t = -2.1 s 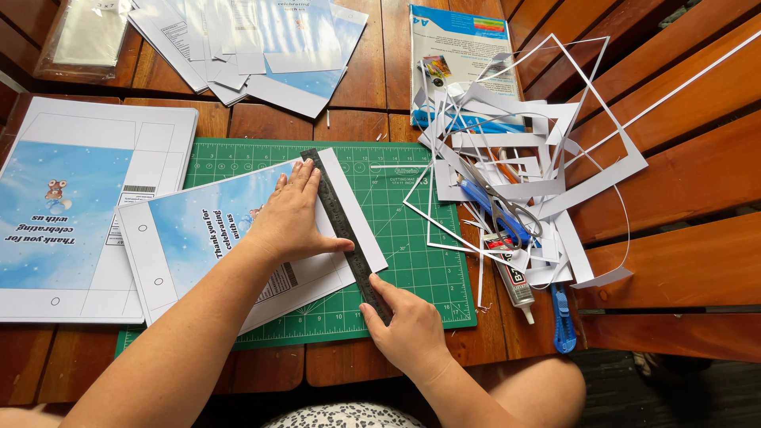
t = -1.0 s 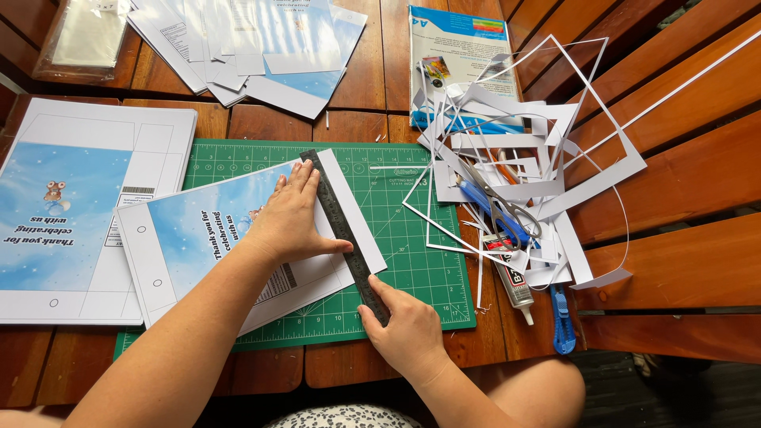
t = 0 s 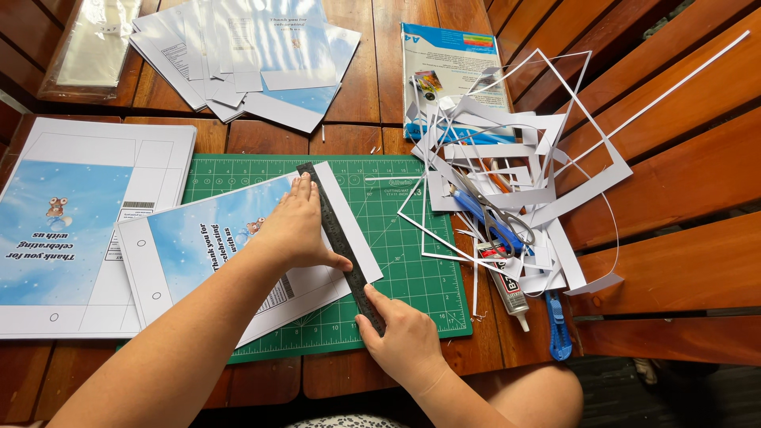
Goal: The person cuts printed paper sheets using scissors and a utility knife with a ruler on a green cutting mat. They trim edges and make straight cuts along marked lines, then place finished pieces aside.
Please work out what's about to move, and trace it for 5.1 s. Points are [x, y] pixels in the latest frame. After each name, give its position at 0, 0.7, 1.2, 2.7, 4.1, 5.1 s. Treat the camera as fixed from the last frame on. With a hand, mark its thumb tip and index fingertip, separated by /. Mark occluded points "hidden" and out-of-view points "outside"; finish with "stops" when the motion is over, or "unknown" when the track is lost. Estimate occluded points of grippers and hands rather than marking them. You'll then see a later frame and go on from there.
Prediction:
dark metal ruler: [342, 248] [343, 249] [342, 248] [346, 259] stops
light blue utility knife: [558, 327] [558, 327] [558, 327] [573, 333] hidden [542, 297]
dark blue utility knife: [487, 221] [487, 221] [487, 221] [487, 221] [492, 206] [339, 190]
right hand: [362, 319]/[367, 287] [361, 319]/[367, 287] [361, 319]/[367, 287] [577, 362]/[575, 342] [493, 198]/[494, 197] [341, 205]/[338, 178]

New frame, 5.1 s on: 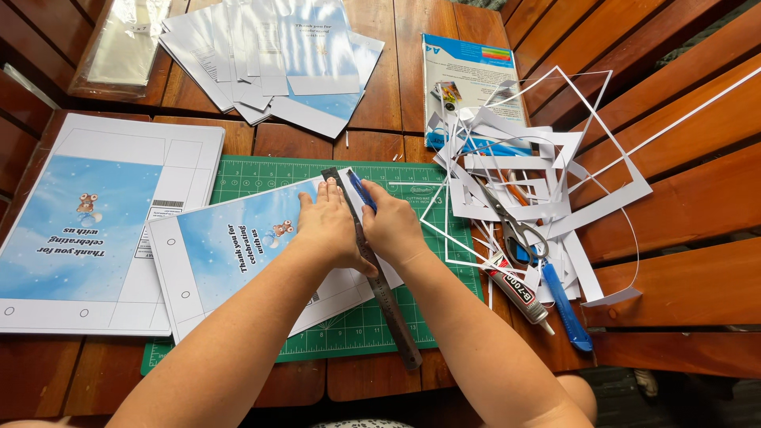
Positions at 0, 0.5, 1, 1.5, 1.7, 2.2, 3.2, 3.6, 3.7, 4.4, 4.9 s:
dark blue utility knife: [365, 195] [354, 193] [351, 190] [352, 193] [354, 196] [357, 206] [372, 245] [379, 256] [379, 259] [390, 283] [394, 295]
left hand: [382, 278]/[341, 191] [381, 282]/[341, 192] [382, 281]/[342, 193] [366, 258]/[342, 191] [365, 253]/[341, 191] [374, 271]/[341, 194] [379, 275]/[342, 194] stops
right hand: [366, 209]/[364, 183] [359, 205]/[355, 184] [357, 197]/[351, 181] [357, 199]/[353, 184] [359, 203]/[355, 187] [362, 215]/[359, 196] [382, 259]/[376, 238] [390, 275]/[382, 253] [391, 277]/[383, 256] [398, 300]/[392, 276] [402, 315]/[399, 288]

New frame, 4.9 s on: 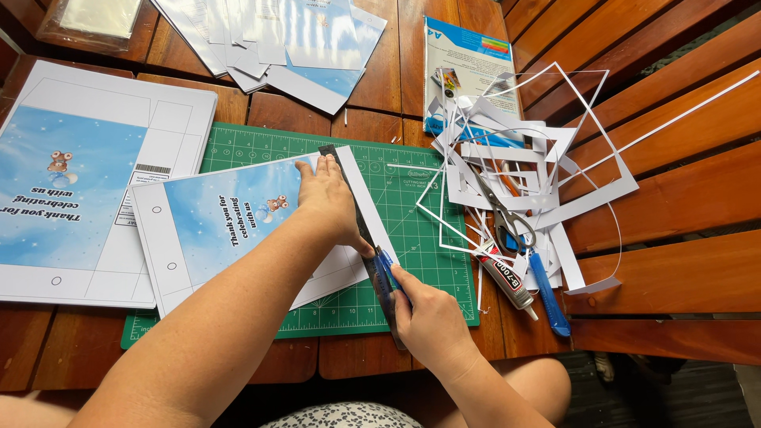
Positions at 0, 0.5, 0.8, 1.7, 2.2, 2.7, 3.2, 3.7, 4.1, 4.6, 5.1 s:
dark metal ruler: [364, 248] [363, 249] [364, 249] [364, 237] [410, 255] [429, 226] [368, 253] stops
printed blue thank-you sheet: [257, 232] [256, 233] [258, 232] [268, 242] [271, 241] [256, 214] [269, 217] [262, 212] [260, 210] [261, 211] hidden
dark blue utility knife: [389, 276] [393, 284] [400, 290] [473, 254] stops
right hand: [397, 295]/[394, 269] [400, 304]/[397, 277] [408, 306]/[404, 278] [382, 310]/[397, 274] [394, 307]/[417, 249] [428, 285]/[432, 256] [392, 300]/[387, 271] [391, 300]/[384, 273] [390, 305]/[384, 276] stops

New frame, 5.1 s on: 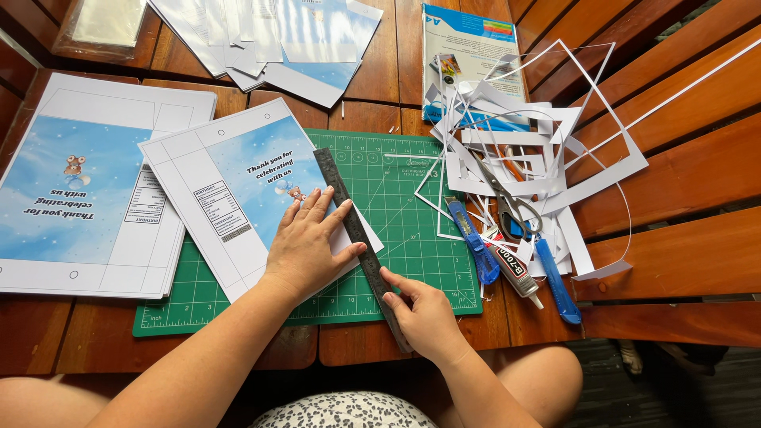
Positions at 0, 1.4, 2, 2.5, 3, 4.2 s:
dark blue utility knife: [474, 241] [474, 241] [468, 217] [387, 231] [372, 233] [369, 238]
right hand: [388, 295]/[382, 270] [387, 293]/[384, 270] [466, 235]/[480, 229] [391, 246]/[390, 218] [379, 248]/[374, 219] [384, 257]/[376, 233]

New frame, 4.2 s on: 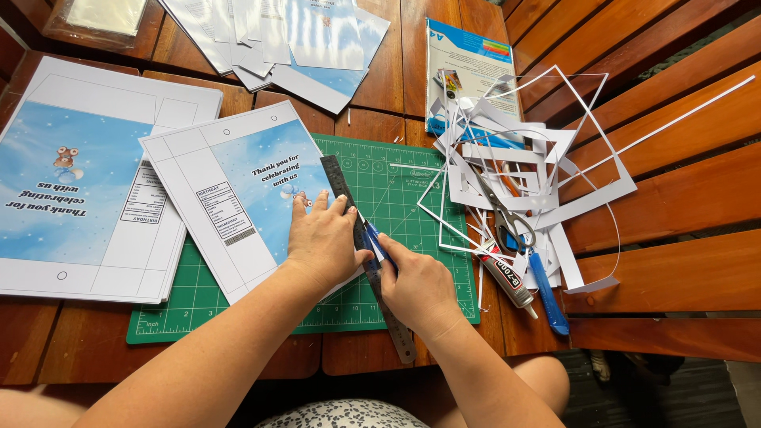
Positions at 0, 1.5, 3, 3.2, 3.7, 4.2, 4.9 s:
dark blue utility knife: [378, 247] [373, 244] [376, 257] [374, 260] [380, 270] [383, 279] [472, 286]
left hand: [368, 255]/[353, 212] [368, 254]/[353, 212] [366, 255]/[353, 214] [367, 255]/[352, 214] [374, 256]/[351, 216] [373, 257]/[351, 217] [248, 278]/[203, 258]
right hand: [390, 267]/[382, 242] [387, 265]/[381, 234] [394, 284]/[385, 254] [394, 285]/[385, 256] [393, 293]/[389, 261] [397, 299]/[394, 268] [389, 292]/[392, 269]

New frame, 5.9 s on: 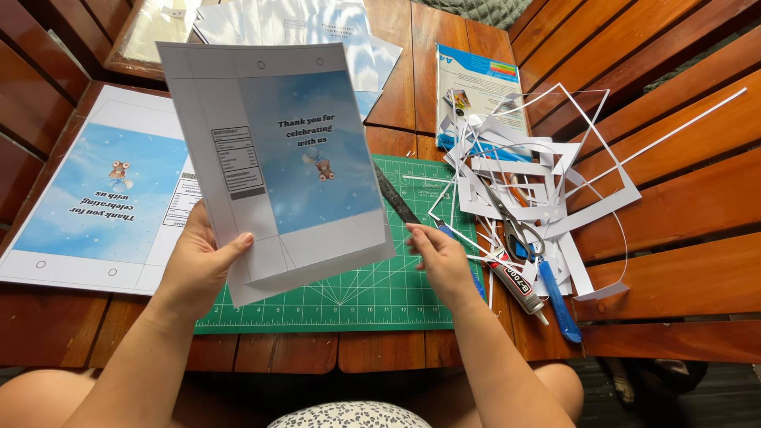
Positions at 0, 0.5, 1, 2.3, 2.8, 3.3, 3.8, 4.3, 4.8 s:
dark metal ruler: [401, 207] [405, 211] [411, 219] [385, 236] [371, 239] stops
printed blue thank-you sheet: [279, 172] [307, 177] [306, 211] [306, 253] [303, 259] stops
left hand: [253, 227]/[240, 197] [267, 226]/[262, 193] [268, 249]/[234, 191] [278, 306]/[260, 260] [286, 248]/[250, 201] [373, 227]/[351, 172] [372, 234]/[347, 172] stops
right hand: [416, 237]/[407, 228] [406, 232]/[401, 212] [443, 277]/[446, 254] [392, 289]/[393, 272] [382, 288]/[385, 252] [383, 291]/[386, 254] stops

